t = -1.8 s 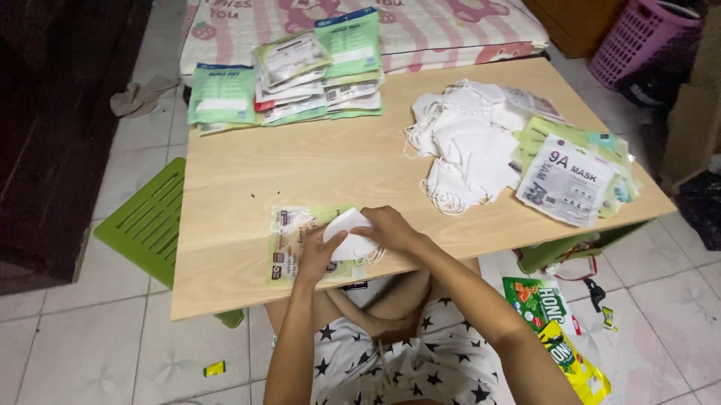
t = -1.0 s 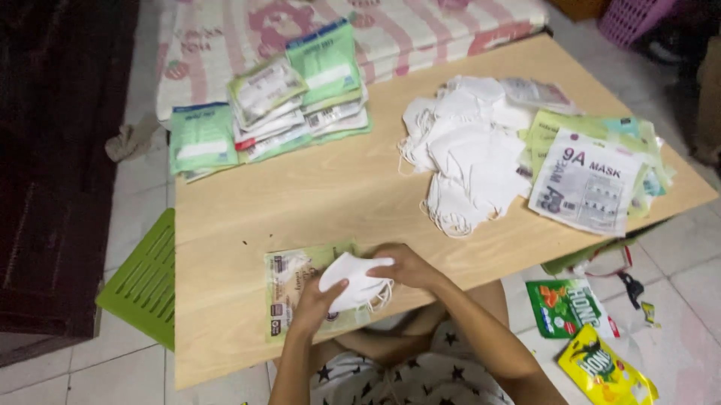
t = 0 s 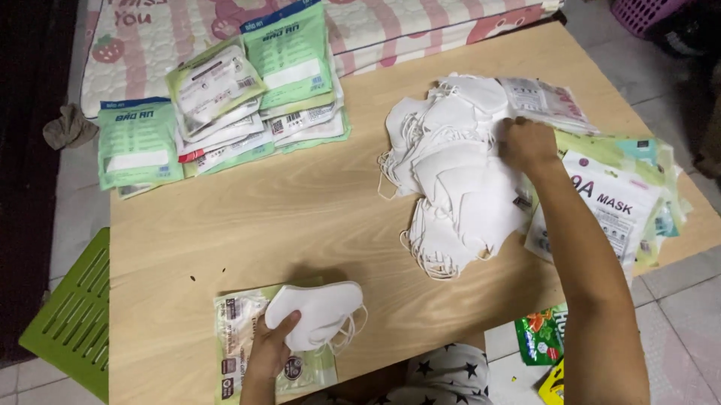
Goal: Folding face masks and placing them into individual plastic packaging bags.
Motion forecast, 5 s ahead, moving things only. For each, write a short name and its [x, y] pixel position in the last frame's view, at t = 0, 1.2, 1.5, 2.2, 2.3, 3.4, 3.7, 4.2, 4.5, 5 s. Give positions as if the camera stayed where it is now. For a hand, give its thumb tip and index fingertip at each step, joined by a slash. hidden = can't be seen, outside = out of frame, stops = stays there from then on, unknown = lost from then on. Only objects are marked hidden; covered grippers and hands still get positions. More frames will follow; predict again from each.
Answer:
stack of white folded masks: [314, 314] [321, 302] [317, 307] [317, 307] [318, 309] [317, 330] [314, 329] [314, 319] [316, 317] [311, 323]
white face mask: [504, 132] [493, 187] [474, 203] [488, 186] [505, 185] [302, 354] [299, 355] [296, 344] [298, 340] [292, 348]
left hand: [294, 318]/[295, 304] [304, 305]/[306, 298] [301, 305]/[302, 300] [298, 311]/[300, 304] [297, 317]/[301, 305] [306, 318]/[309, 306] [303, 315]/[307, 310] [296, 312]/[301, 307] [296, 314]/[301, 307] [305, 321]/[310, 312]
right hand: [506, 144]/[511, 127] [515, 167]/[523, 144] [465, 198]/[501, 175] [520, 181]/[531, 176] [506, 199]/[521, 200] [298, 318]/[301, 304] [305, 329]/[306, 309] [341, 330]/[335, 324] [363, 314]/[364, 319] [304, 321]/[309, 279]

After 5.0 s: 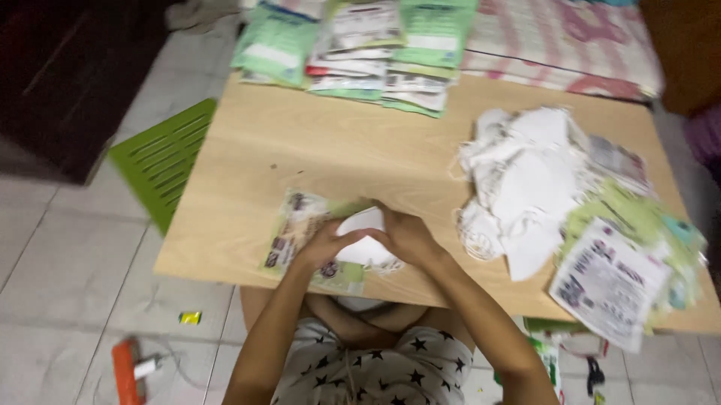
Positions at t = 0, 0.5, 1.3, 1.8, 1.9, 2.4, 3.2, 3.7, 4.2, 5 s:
stack of white folded masks: [365, 239] [378, 237] [374, 230] [374, 234] [374, 231] [368, 236] [367, 237] [372, 233] [368, 221] [371, 221]
white face mask: [539, 183] [539, 183] [543, 178] [601, 174] [654, 220] [382, 243] [368, 237] [374, 233] [369, 221] [371, 221]
left hand: [362, 234]/[363, 232] [360, 225]/[362, 229] [355, 221]/[357, 222] [356, 222]/[360, 224] [353, 224]/[356, 224] [357, 229]/[361, 229] [359, 224]/[363, 224] [368, 229]/[364, 233] [356, 216]/[355, 219] [353, 214]/[355, 213]
right hand: [366, 231]/[378, 203] [397, 240]/[404, 238] [555, 190]/[563, 193] [616, 194]/[628, 179] [630, 218]/[632, 192] [405, 243]/[394, 239] [365, 222]/[367, 202] [376, 223]/[391, 216] [467, 204]/[468, 211] [530, 202]/[531, 214]

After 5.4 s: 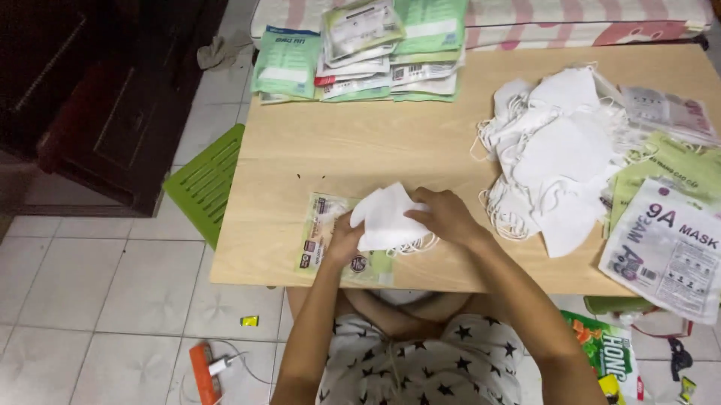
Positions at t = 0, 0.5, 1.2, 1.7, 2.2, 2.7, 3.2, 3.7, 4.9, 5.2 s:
stack of white folded masks: [386, 223] [386, 224] [388, 215] [388, 224] [391, 218] [394, 219] [394, 223] [388, 217] [390, 224] [401, 231]
white face mask: [566, 149] [566, 149] [566, 149] [566, 149] [563, 149] [562, 149] [569, 145] [438, 238] hidden hidden
left hand: [371, 220]/[372, 214] [365, 215]/[375, 220] [366, 210]/[370, 209] [378, 222]/[378, 225] [374, 215]/[374, 223] [378, 216]/[377, 223] [380, 217]/[377, 226] [381, 218]/[380, 224] [397, 231]/[395, 223] [401, 231]/[408, 220]
right hand: [410, 217]/[410, 204] [397, 221]/[401, 211] [439, 229]/[438, 235] [392, 221]/[394, 203] [581, 163]/[585, 161] [563, 168]/[584, 169] [589, 155]/[610, 151] [438, 219]/[434, 211] [389, 234]/[399, 194] [406, 230]/[409, 201]

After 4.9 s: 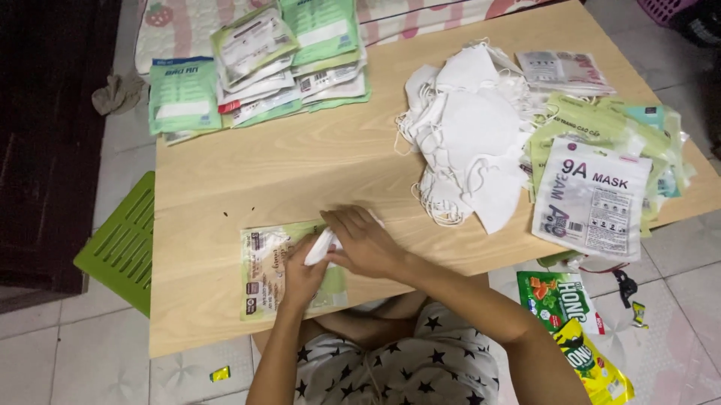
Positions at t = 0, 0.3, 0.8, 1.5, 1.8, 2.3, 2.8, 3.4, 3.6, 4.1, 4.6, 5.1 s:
stack of white folded masks: [323, 245] [336, 250] [342, 243] [349, 264] [353, 260] [323, 196] [319, 193] [311, 194] [318, 195] [326, 198] stops
white face mask: hidden hidden hidden [350, 266] [354, 262] [321, 196] [313, 191] hidden hidden hidden hidden hidden
white face mask: [479, 126] [479, 126] [479, 126] [479, 126] [479, 126] [465, 121] [450, 121] [315, 200] [319, 197] [324, 197] [323, 194] hidden
left hand: [334, 249]/[330, 241] [336, 250]/[340, 237] [340, 245]/[339, 222] [334, 260]/[334, 251] [336, 256]/[336, 250] [312, 198]/[307, 186] [303, 197]/[300, 191] [290, 185]/[304, 188] [314, 194]/[315, 185] [312, 193]/[316, 186] [315, 194]/[320, 190] [333, 194]/[319, 174]
right hand: [323, 256]/[323, 213] [340, 248]/[337, 218] [340, 249]/[343, 225] [361, 267]/[376, 259] [375, 257]/[372, 252] [449, 139]/[465, 140] [448, 135]/[459, 134] [335, 194]/[338, 185] [332, 193]/[336, 184] [342, 185]/[347, 179] [338, 184]/[349, 175] [324, 195]/[336, 189]

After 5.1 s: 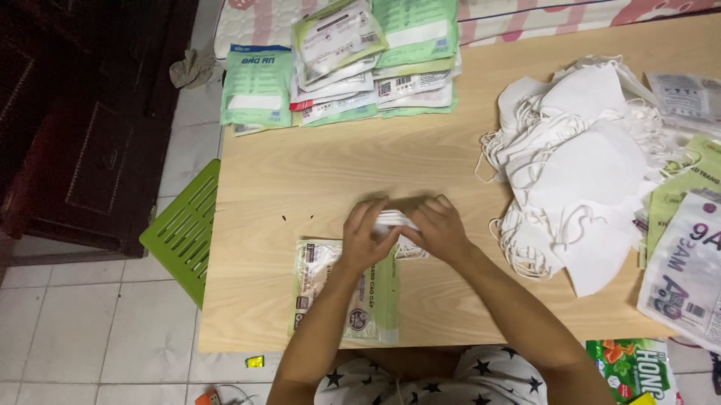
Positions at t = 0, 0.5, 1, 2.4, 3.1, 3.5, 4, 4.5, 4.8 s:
stack of white folded masks: [394, 222] [399, 221] [402, 218] [387, 203] [387, 206] [382, 204] [378, 196] [377, 189] [382, 189]
white face mask: [591, 166] [591, 166] [591, 166] [591, 166] [591, 166] [591, 166] [591, 164] [613, 155] [622, 160]
left hand: [402, 220]/[390, 196] [390, 215]/[389, 204] [388, 212]/[385, 202] [378, 206]/[375, 190] [384, 214]/[378, 192] [372, 206]/[366, 192] [362, 199]/[359, 193] [362, 195]/[358, 189] [365, 199]/[362, 183]
right hand: [393, 222]/[408, 215] [396, 221]/[415, 213] [403, 223]/[412, 211] [384, 239]/[406, 175] [396, 231]/[394, 184] [395, 240]/[402, 178] [596, 177]/[636, 181] [650, 171]/[686, 156] [662, 157]/[682, 147]

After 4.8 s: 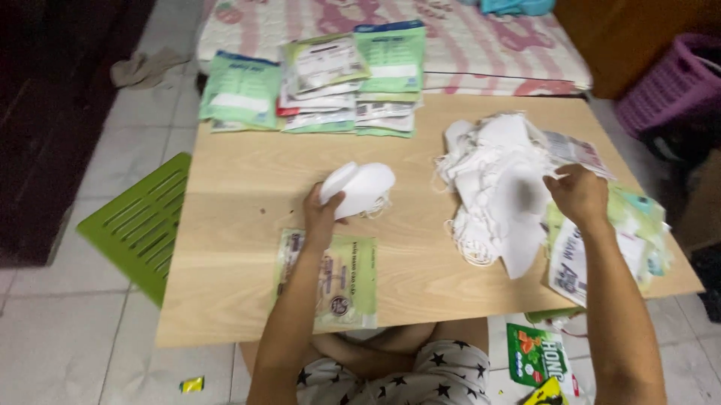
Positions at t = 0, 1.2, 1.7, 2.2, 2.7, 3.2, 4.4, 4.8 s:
stack of white folded masks: [357, 188] [357, 191] [362, 197] [372, 213] [372, 215] [375, 222] [424, 260] [426, 250]
white face mask: [524, 186] [565, 173] [389, 222] [375, 215] [373, 214] [379, 220] [444, 264] [447, 256]
left hand: [342, 195]/[338, 182] [342, 193]/[338, 188] [359, 207]/[355, 192] [340, 197]/[355, 201] [362, 214]/[363, 200] [363, 219]/[364, 206] [402, 256]/[402, 236] [396, 238]/[385, 211]
right hand: [548, 184]/[558, 179] [582, 169]/[587, 169] [384, 204]/[392, 197] [370, 202]/[389, 194] [374, 220]/[387, 198] [386, 241]/[389, 221] [426, 274]/[428, 271] [431, 262]/[432, 256]

